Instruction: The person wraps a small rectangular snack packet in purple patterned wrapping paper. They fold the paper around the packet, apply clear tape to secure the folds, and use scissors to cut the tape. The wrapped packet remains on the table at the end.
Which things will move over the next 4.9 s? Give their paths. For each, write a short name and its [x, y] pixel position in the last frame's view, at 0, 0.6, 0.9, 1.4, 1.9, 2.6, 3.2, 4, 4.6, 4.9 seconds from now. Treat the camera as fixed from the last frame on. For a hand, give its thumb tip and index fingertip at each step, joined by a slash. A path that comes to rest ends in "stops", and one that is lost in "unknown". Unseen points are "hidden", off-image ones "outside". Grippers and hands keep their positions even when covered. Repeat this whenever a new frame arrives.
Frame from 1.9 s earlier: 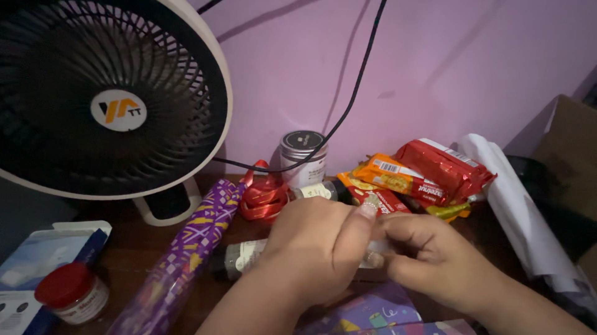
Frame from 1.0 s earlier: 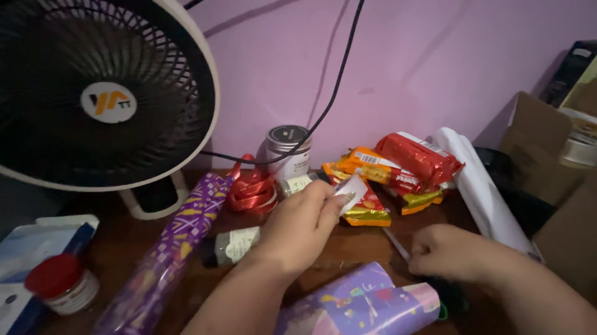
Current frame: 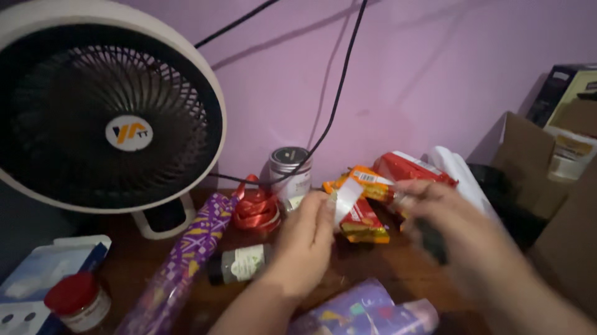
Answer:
roll of clear tape: [342, 203] [337, 192] [358, 193] [313, 190] [321, 199] [318, 193] [322, 196] [325, 197] [318, 199] [328, 206]
scissors with black and green handles: [422, 226] [352, 205] [387, 204] [408, 255] [376, 258] [373, 254] [380, 248] [375, 248] [367, 252] [363, 248]
left hand: [330, 204]/[331, 207] [346, 211]/[344, 197] [367, 220]/[356, 195] [297, 187]/[300, 187] [304, 192]/[300, 195] [295, 192]/[292, 195] [290, 196]/[293, 195] [291, 201]/[295, 195] [286, 198]/[290, 197] [329, 218]/[311, 217]
right hand: [413, 205]/[400, 197] [357, 281]/[361, 209] [360, 251]/[361, 208] [424, 278]/[404, 271] [386, 292]/[379, 284] [383, 296]/[374, 279] [414, 279]/[383, 286] [393, 285]/[378, 288] [384, 292]/[365, 287] [383, 282]/[357, 282]

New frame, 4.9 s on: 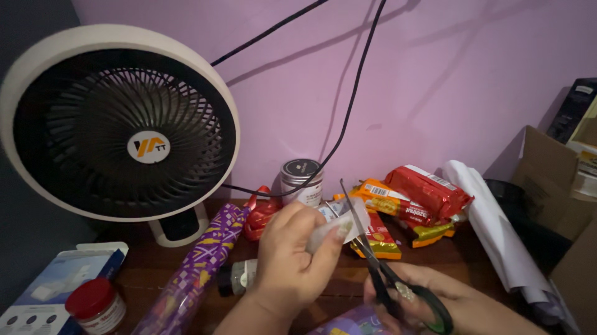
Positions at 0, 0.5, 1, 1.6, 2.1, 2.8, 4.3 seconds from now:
roll of clear tape: [340, 221] [336, 218] [334, 227] [344, 248] [345, 255] [347, 256] [364, 205]
scissors with black and green handles: [375, 262] [372, 266] [415, 274] [406, 270] [394, 265] stops
left hand: [340, 232]/[323, 231] [323, 219]/[314, 224] [319, 221]/[307, 230] [337, 234]/[319, 239] [338, 238]/[321, 243] [341, 241]/[326, 245] [366, 247]/[373, 213]
right hand: [395, 298]/[368, 297] [389, 308]/[370, 298] [445, 293]/[425, 277] [364, 269]/[346, 255] [366, 266]/[351, 256] [361, 267]/[337, 247] [393, 238]/[395, 211]

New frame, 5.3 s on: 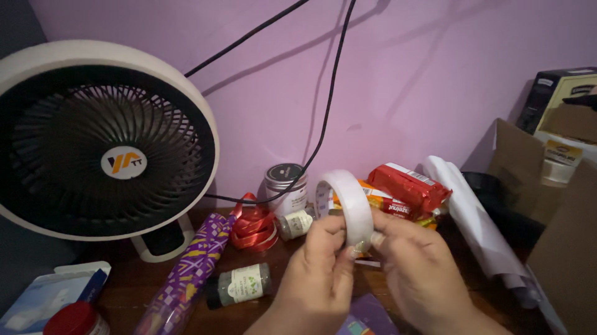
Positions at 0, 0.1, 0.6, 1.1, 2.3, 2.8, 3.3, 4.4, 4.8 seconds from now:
roll of clear tape: [344, 209] [344, 209] [346, 212] [347, 210] [344, 213] [344, 213] [343, 213] [356, 250] [348, 256]
left hand: [352, 252]/[352, 223] [349, 252]/[347, 222] [353, 253]/[356, 224] [340, 250]/[343, 216] [354, 261]/[350, 219] [355, 258]/[351, 218] [356, 260]/[352, 221] [321, 252]/[330, 245] [319, 245]/[325, 249]
right hand: [379, 239]/[352, 214] [379, 240]/[352, 215] [383, 230]/[353, 217] [361, 240]/[376, 217] [377, 235]/[380, 223] [375, 235]/[382, 225] [373, 234]/[382, 224] [375, 287]/[366, 244] [371, 277]/[362, 247]

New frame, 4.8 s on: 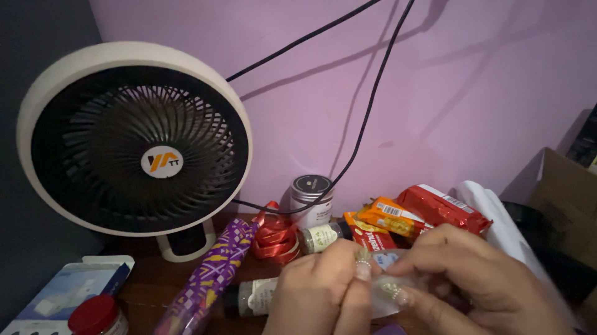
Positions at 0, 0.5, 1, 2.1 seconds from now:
roll of clear tape: [387, 282] [377, 289] [376, 293] [370, 284]
left hand: [360, 267]/[366, 271] [354, 258]/[366, 259] [354, 270]/[367, 253] [337, 275]/[346, 259]
right hand: [408, 307]/[400, 273] [399, 288]/[403, 276] [395, 287]/[404, 281] [397, 307]/[404, 284]

